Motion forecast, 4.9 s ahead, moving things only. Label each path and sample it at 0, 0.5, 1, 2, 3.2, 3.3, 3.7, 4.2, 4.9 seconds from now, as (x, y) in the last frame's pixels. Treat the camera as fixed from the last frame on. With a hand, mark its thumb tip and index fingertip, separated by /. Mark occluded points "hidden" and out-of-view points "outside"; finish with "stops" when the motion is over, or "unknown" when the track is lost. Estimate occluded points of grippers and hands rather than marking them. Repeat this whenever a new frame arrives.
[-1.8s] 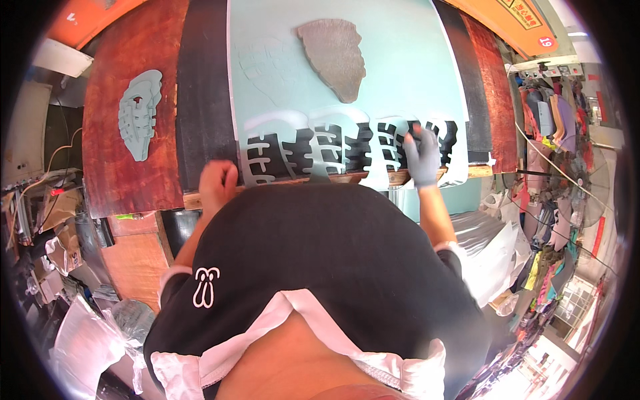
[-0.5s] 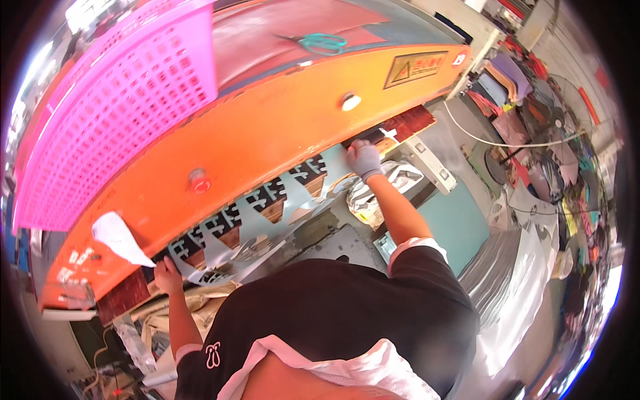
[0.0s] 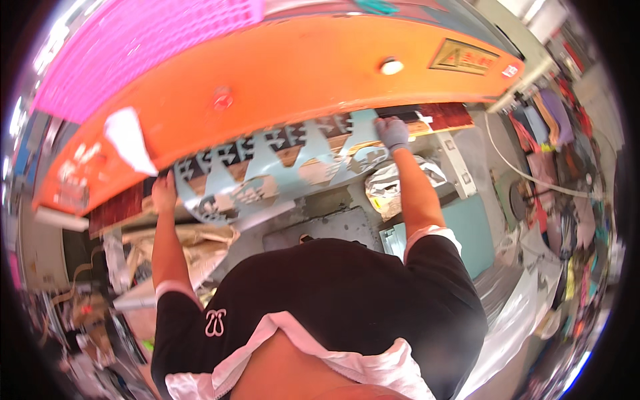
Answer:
grey-brown cutting die: (260, 120) (260, 120) (260, 120) (333, 180) (334, 176) (334, 176) (336, 180) (323, 187) (323, 187)
large teal sheet with cutouts: (280, 155) (265, 190) (283, 283) (283, 283) (283, 283) (283, 283) (283, 283) (302, 299) (324, 280)
sliding wooden board with black cutting mat: (282, 145) (265, 192) (264, 265) (288, 279) (288, 279) (288, 279) (288, 279) (300, 286) (319, 273)
left hand: (170, 174)/(170, 183) (185, 244)/(185, 257) (209, 298)/(207, 303) (263, 288)/(253, 273) (263, 288)/(252, 271) (263, 288)/(253, 271) (256, 294)/(248, 277) (223, 338)/(223, 346) (214, 325)/(215, 331)
right hand: (375, 120)/(382, 127) (416, 177)/(417, 182) (363, 214)/(377, 192) (317, 244)/(327, 209) (312, 240)/(328, 205) (313, 240)/(329, 205) (334, 233)/(353, 202) (417, 275)/(426, 270) (456, 230)/(445, 227)

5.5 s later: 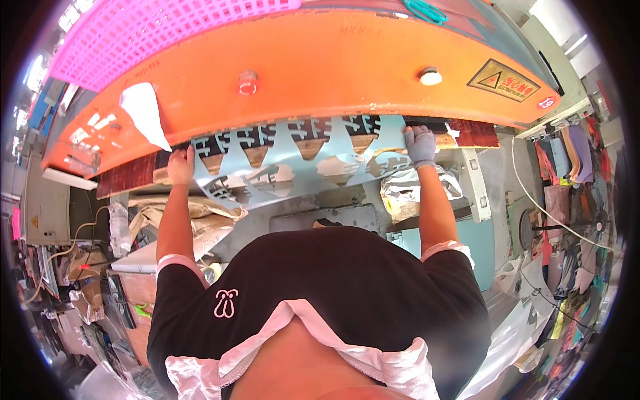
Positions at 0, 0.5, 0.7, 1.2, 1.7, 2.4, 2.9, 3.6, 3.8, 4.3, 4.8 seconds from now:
grey-brown cutting die: (330, 101) (330, 101) (330, 101) (334, 140) (329, 157) (332, 162) (345, 162) (389, 169) (389, 171) (387, 174) (389, 180)
large teal sheet with cutouts: (298, 145) (301, 159) (304, 190) (308, 219) stops
sliding wooden board with black cutting mat: (297, 132) (296, 156) (298, 194) (304, 230) stops
left hand: (191, 147)/(186, 160) (194, 206)/(191, 218) (200, 250)/(198, 261) (216, 296)/(210, 296) (300, 289)/(297, 269) stops
right hand: (407, 128)/(410, 133) (428, 181)/(427, 184) (436, 220)/(436, 225) (323, 224)/(348, 190) (336, 225)/(347, 200) (312, 239)/(336, 199) (328, 223)/(349, 186) (376, 224)/(395, 189) (375, 225)/(395, 191) (377, 223)/(393, 192) (437, 240)/(449, 229)

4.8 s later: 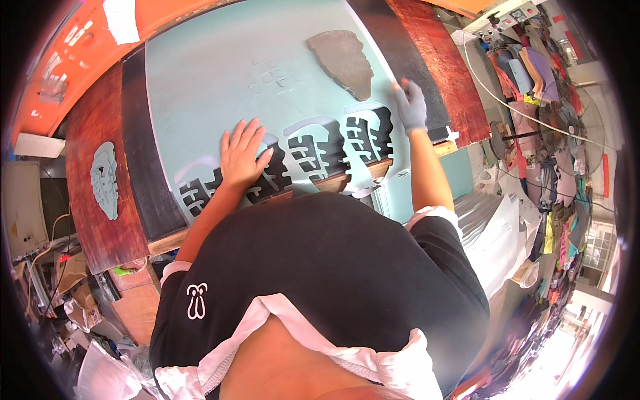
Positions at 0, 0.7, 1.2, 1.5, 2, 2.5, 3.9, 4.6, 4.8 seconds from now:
grey-brown cutting die: (342, 61) (342, 61) (342, 61) (342, 61) (342, 61) (342, 61) (385, 136) (461, 153) (460, 154)
large teal sheet with cutouts: (265, 98) (273, 89) (276, 110) (285, 134) (278, 132) (288, 130) (299, 168) stops
sliding wooden board with black cutting mat: (265, 105) (269, 92) (272, 107) (280, 129) (272, 119) (274, 113) (286, 151) stops
left hand: (268, 150)/(261, 129) (264, 145)/(258, 126) (277, 191)/(262, 193) (272, 189)/(257, 191) (266, 181)/(249, 181) (296, 220)/(270, 214) (336, 297)/(318, 296) (329, 298)/(318, 298) (328, 297)/(317, 297)
right hand: (393, 87)/(402, 82) (405, 129)/(408, 130) (415, 94)/(411, 90) (425, 105)/(415, 106) (401, 117)/(402, 115) (416, 155)/(418, 153) (391, 181)/(404, 146) (472, 170)/(466, 146) (453, 167)/(468, 148)

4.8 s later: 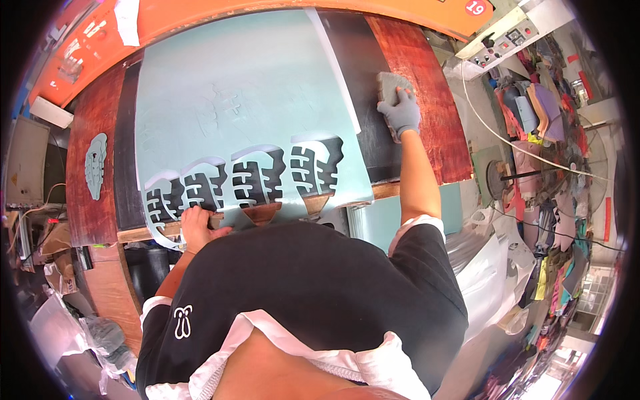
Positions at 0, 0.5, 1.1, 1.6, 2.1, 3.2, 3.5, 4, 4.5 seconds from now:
large teal sheet with cutouts: (245, 118) (245, 118) (241, 113) (241, 129) (199, 133) (193, 114) (205, 127) (215, 122) (207, 127)
bunch of teal cut shoe pieces: hidden hidden hidden hidden hidden (158, 149) (191, 67) (205, 2) (192, 111)
left hand: (227, 230)/(211, 217) (227, 229)/(210, 215) (220, 182)/(223, 185) (179, 198)/(173, 188) (144, 179)/(138, 180) (143, 182)/(158, 164) (151, 189)/(160, 183) (145, 187)/(147, 181) (193, 195)/(217, 191)
right hand: (383, 103)/(402, 88) (414, 119)/(406, 114) (351, 136)/(358, 127) (363, 152)/(372, 140) (212, 154)/(204, 134) (168, 150)/(167, 144) (196, 41)/(200, 47) (215, 5)/(215, 2) (208, 118)/(217, 116)

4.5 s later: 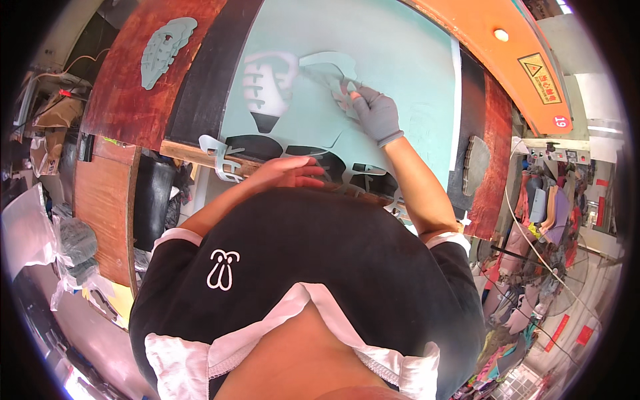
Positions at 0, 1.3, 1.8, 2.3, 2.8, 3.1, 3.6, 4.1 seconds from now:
large teal sheet with cutouts: (340, 100) (347, 94) (355, 105) (361, 106) (360, 98) (360, 97) (366, 103) (379, 113)
bunch of teal cut shoe pieces: (333, 76) outside (379, 114) (383, 110) (383, 120) (420, 66) (500, 37) (424, 148)
left hand: (303, 154)/(315, 157) (305, 139)/(320, 145) (304, 140)/(315, 148) (362, 152)/(372, 163) (367, 149)/(385, 157) (359, 158)/(371, 163) (358, 160)/(373, 167) (353, 157)/(363, 165)
right hand: (350, 97)/(351, 95) outside (394, 132)/(395, 126) (393, 124)/(392, 117) (390, 139)/(389, 119) (451, 58)/(442, 64) (512, 28)/(506, 24) (427, 163)/(430, 155)

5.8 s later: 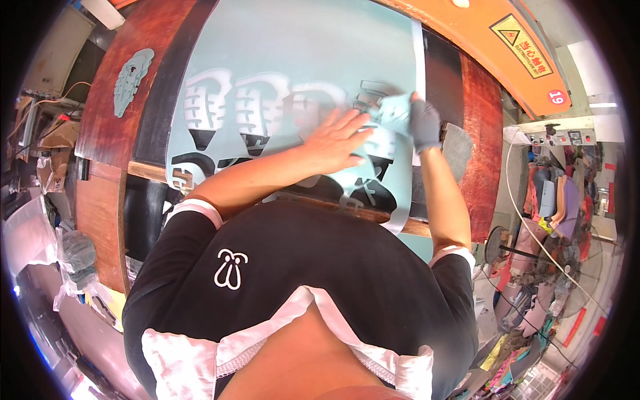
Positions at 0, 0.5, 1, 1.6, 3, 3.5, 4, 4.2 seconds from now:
large teal sheet with cutouts: (300, 95) (300, 95) (300, 95) (300, 95) (314, 95) (296, 117) (297, 109) (298, 108)
bunch of teal cut shoe pieces: (392, 112) (480, 36) (408, 91) (252, 95) (124, 79) stops
left hand: (361, 163)/(373, 135) (349, 161)/(360, 141) (346, 105)/(335, 69) (211, 113)/(217, 101) (168, 133)/(168, 125) (172, 154)/(175, 146) (227, 96)/(226, 74) (228, 96)/(227, 75)
right hand: (419, 94)/(412, 103) (506, 36)/(507, 40) (475, 57)/(448, 56) (244, 59)/(247, 56) (419, 157)/(435, 166) (418, 203)/(414, 207) (417, 147)/(424, 142) (409, 142)/(416, 134)

